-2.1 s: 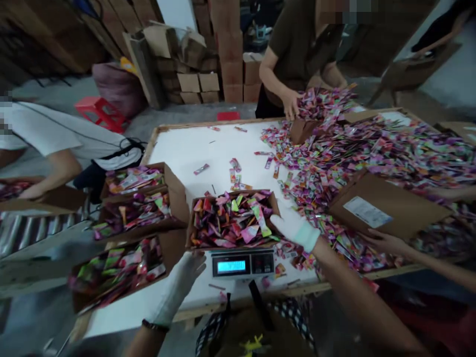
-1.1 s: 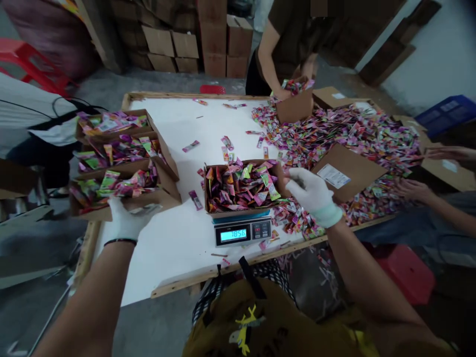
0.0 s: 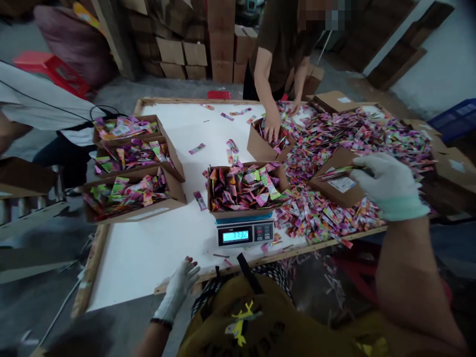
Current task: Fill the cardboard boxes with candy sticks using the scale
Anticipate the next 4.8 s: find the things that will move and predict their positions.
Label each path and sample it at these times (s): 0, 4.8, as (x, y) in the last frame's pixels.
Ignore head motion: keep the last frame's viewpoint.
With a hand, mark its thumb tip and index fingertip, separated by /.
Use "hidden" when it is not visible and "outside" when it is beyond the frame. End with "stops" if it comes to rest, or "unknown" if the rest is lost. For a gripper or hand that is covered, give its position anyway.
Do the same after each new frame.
left hand: (188, 259)/(190, 260) (158, 228)/(166, 232)
right hand: (348, 169)/(345, 164) (268, 181)/(259, 180)

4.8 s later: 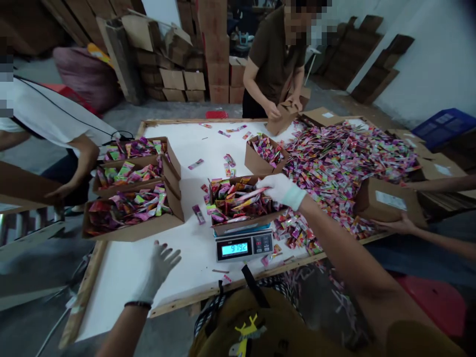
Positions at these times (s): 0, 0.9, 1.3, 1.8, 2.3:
pink candy stick: hidden hidden (262, 181) (273, 173) (262, 176)
left hand: (158, 243)/(165, 247) (176, 279)/(177, 279) (170, 299)/(168, 295) (184, 276)/(186, 273) (187, 288)/(183, 281)
right hand: (263, 192)/(255, 191) (271, 186)/(266, 174) (268, 174)/(265, 177) (279, 171)/(279, 169) (271, 176)/(271, 175)

